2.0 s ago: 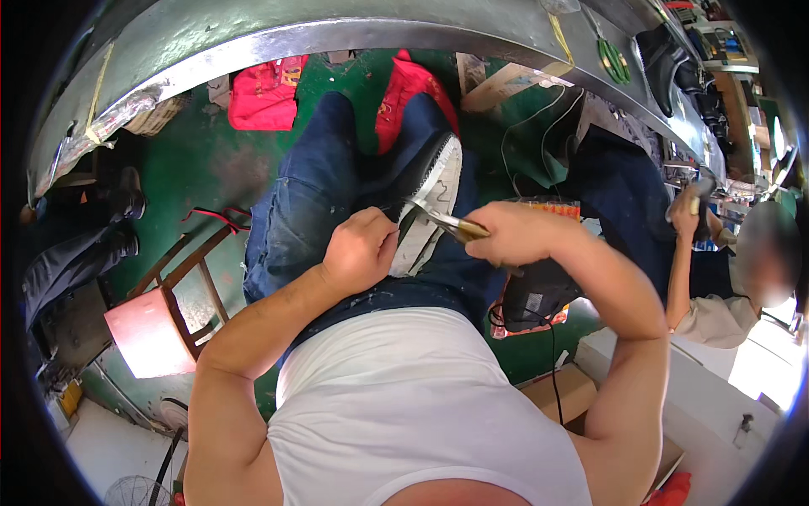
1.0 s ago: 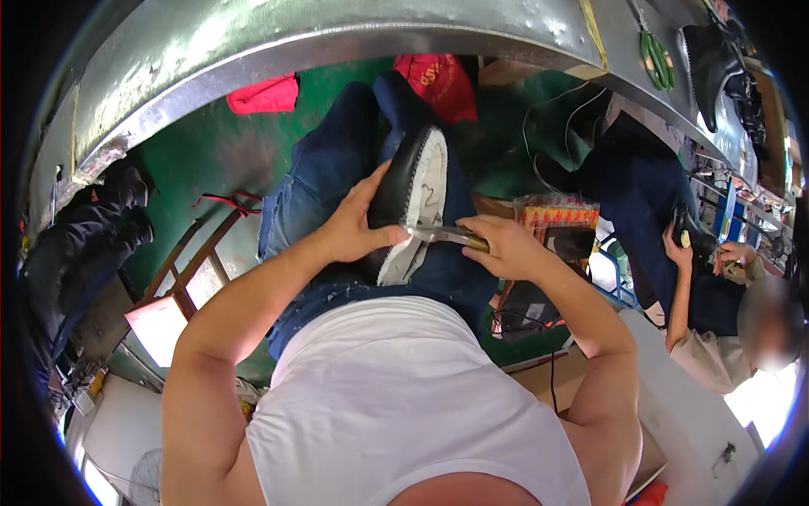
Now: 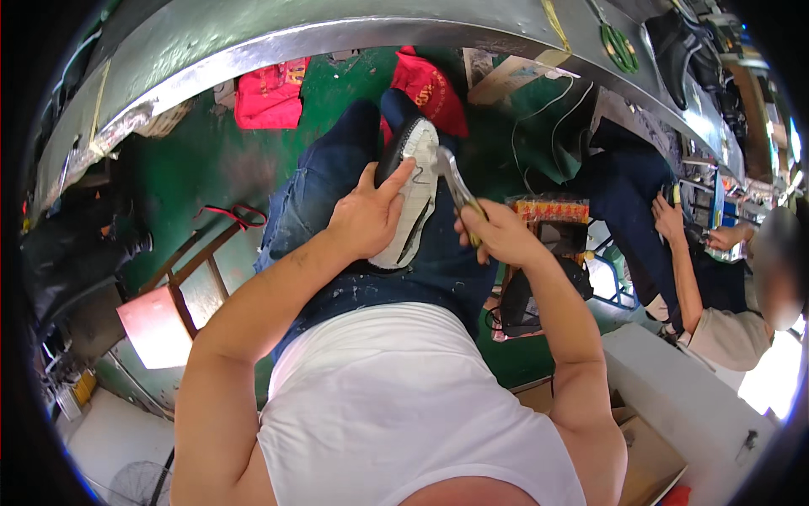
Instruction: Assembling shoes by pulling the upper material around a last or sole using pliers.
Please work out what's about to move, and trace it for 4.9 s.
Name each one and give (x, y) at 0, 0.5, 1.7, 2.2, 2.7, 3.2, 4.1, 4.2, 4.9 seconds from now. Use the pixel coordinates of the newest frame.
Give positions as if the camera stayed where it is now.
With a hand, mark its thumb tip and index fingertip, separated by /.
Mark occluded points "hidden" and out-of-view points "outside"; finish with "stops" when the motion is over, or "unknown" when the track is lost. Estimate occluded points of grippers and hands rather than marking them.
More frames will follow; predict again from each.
metal lasting pliers: (461, 196) (427, 167) (434, 220) (443, 217) (471, 224) (426, 225) (404, 219) (404, 224) (423, 197)
black ankle boot on last: (404, 192) (405, 193) (405, 195) (402, 193) (391, 189) (388, 203) stops
left hand: (398, 197)/(405, 156) (397, 195)/(368, 149) (391, 239)/(366, 176) (398, 202)/(365, 158) (248, 152)/(347, 143) (393, 237)/(388, 201) (345, 184)/(372, 184) (345, 180)/(364, 181) (377, 210)/(376, 170)
right hand: (456, 220)/(451, 229) (436, 189)/(444, 202) (438, 254)/(449, 261) (446, 246)/(453, 253) (479, 227)/(455, 239) (450, 249)/(449, 217) (424, 241)/(425, 226) (415, 245)/(418, 229) (440, 220)/(446, 213)

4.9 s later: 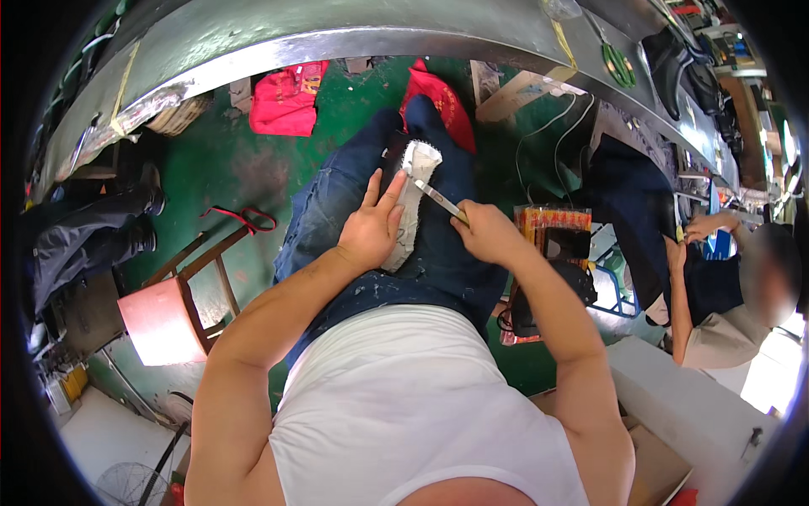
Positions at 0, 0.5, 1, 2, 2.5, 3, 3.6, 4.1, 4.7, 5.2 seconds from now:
metal lasting pliers: (440, 200) (428, 174) (465, 185) (426, 178) (429, 173) (426, 120) (462, 23) (445, 22) (450, 35) (448, 26)
black ankle boot on last: (406, 202) (403, 200) (400, 200) (381, 206) (397, 207) (294, 182) outside outside stops
left hand: (398, 209)/(399, 171) (397, 218)/(390, 178) (405, 193)/(387, 186) (337, 163)/(401, 178) (352, 188)/(392, 183) (250, 221)/(262, 175) outside outside outside outside
right hand: (456, 223)/(461, 217) (434, 191)/(452, 193) (461, 192)/(454, 209) (404, 225)/(412, 200) (402, 241)/(415, 208) (432, 153)/(453, 129) (473, 35)/(491, 20) (462, 45)/(479, 21) (468, 58)/(481, 27) (461, 44)/(478, 24)

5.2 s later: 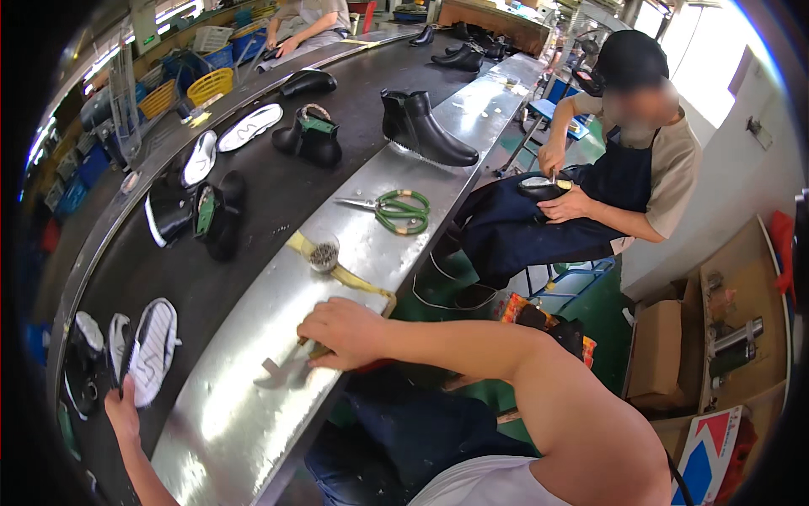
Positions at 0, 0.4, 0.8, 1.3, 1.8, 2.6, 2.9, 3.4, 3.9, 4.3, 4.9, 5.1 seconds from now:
metal lasting pliers: (295, 364) (313, 324) (399, 429) (418, 431) (441, 454) (415, 439) (427, 437) (421, 418) (422, 423) (457, 434) (438, 450) (432, 453)
black ankle boot on last: (152, 349) (227, 504) (231, 504) outside (409, 475) (407, 466) (407, 461) (402, 458) (412, 454) (418, 447) stops
black ankle boot on last: (118, 350) (163, 466) (181, 496) stops
left hand: (130, 376)/(128, 389) outside (213, 428)/(165, 400) (253, 483)/(203, 440) (395, 475)/(353, 451) (377, 453)/(353, 431) (378, 445)/(351, 425) (395, 462)/(371, 453) (402, 472)/(397, 457) (435, 474)/(387, 459) (443, 467)/(387, 459) (421, 464)/(393, 456)
right hand: (317, 364)/(304, 336) (329, 337)/(325, 310) (420, 448)/(420, 436) (442, 452)/(436, 444) (465, 467)/(449, 460) (434, 447)/(429, 438) (447, 444)/(446, 435) (431, 447)/(433, 430) (435, 455)/(429, 438) (480, 443)/(472, 428) (467, 448)/(459, 438) (466, 449)/(469, 435)

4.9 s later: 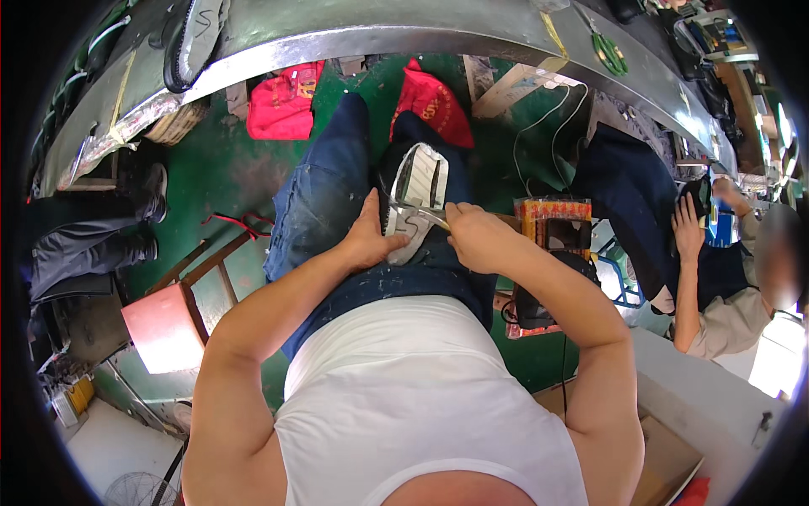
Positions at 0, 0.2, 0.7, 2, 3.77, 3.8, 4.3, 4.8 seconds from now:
metal lasting pliers: (429, 215) (425, 208) (424, 220) (426, 171) (477, 218) (477, 217) (457, 225) (446, 202)
black ankle boot on last: (412, 202) (415, 205) (414, 192) (414, 199) (402, 204) (407, 204) (431, 200) (429, 202)
left hand: (405, 242)/(371, 190) (400, 212)/(378, 192) (381, 182)/(376, 175) (399, 210)/(403, 174) (433, 168)/(423, 139) (431, 176)/(417, 155) (403, 215)/(405, 206) (401, 192)/(399, 176)
right hand: (451, 241)/(454, 227) (453, 236)/(466, 231) (438, 239)/(441, 224) (434, 189)/(447, 192) (469, 240)/(464, 233) (469, 239)/(465, 232) (474, 254)/(470, 230) (477, 234)/(494, 230)

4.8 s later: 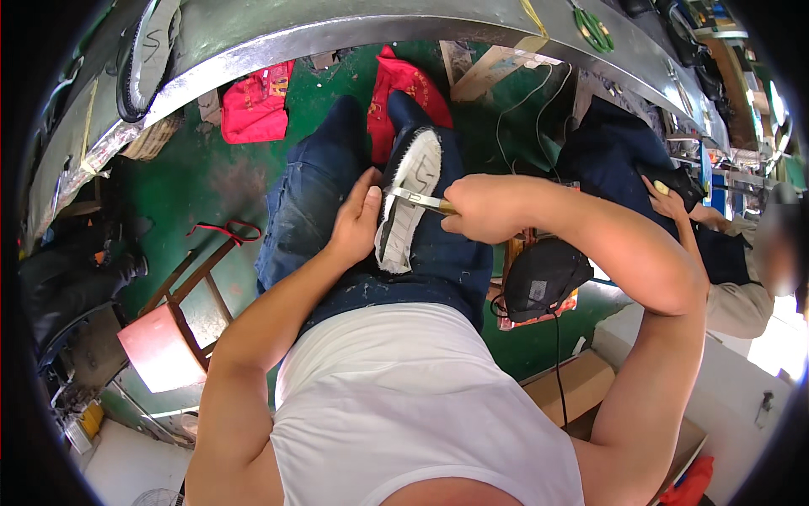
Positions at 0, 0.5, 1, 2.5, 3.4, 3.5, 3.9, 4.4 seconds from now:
metal lasting pliers: (423, 200) (425, 221) (437, 195) (422, 210) (449, 216) (447, 214) stops
black ankle boot on last: (407, 199) (409, 187) (412, 186) (408, 199) (354, 39) (347, 12) outside outside
left hand: (376, 191)/(374, 172) (398, 205)/(383, 159) (395, 206)/(380, 157) (388, 246)/(368, 180) (295, 37)/(386, 38) (288, 15)/(380, 15) outside outside
right hand: (458, 232)/(476, 226) (430, 253)/(431, 252) (438, 218)/(448, 228) (429, 226)/(444, 226) (455, 221)/(442, 236) (452, 219)/(442, 234) (452, 220)/(441, 235) (451, 220)/(435, 239)

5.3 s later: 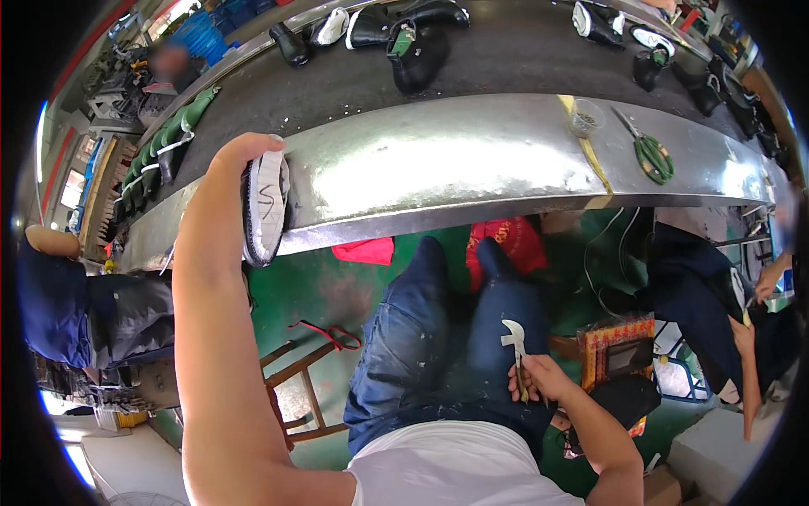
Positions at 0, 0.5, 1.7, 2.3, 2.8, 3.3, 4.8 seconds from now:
metal lasting pliers: (518, 354) (523, 353) (489, 349) (486, 320) (493, 336) (490, 318) (532, 158)
black ankle boot on last: (263, 205) (360, 331) (454, 358) (451, 350) (452, 348) (459, 346) (461, 316)
left hand: (281, 143)/(280, 154) (339, 294)/(336, 229) (448, 315)/(454, 282) (444, 296)/(447, 274) (450, 312)/(446, 301) (445, 338)/(444, 300) (447, 366)/(425, 314)
right hand: (525, 354)/(511, 375) (506, 378)/(516, 376) (479, 368)/(473, 378) (479, 345)/(491, 345) (480, 350)/(478, 355) (483, 335)/(496, 338) (495, 282)/(465, 298)

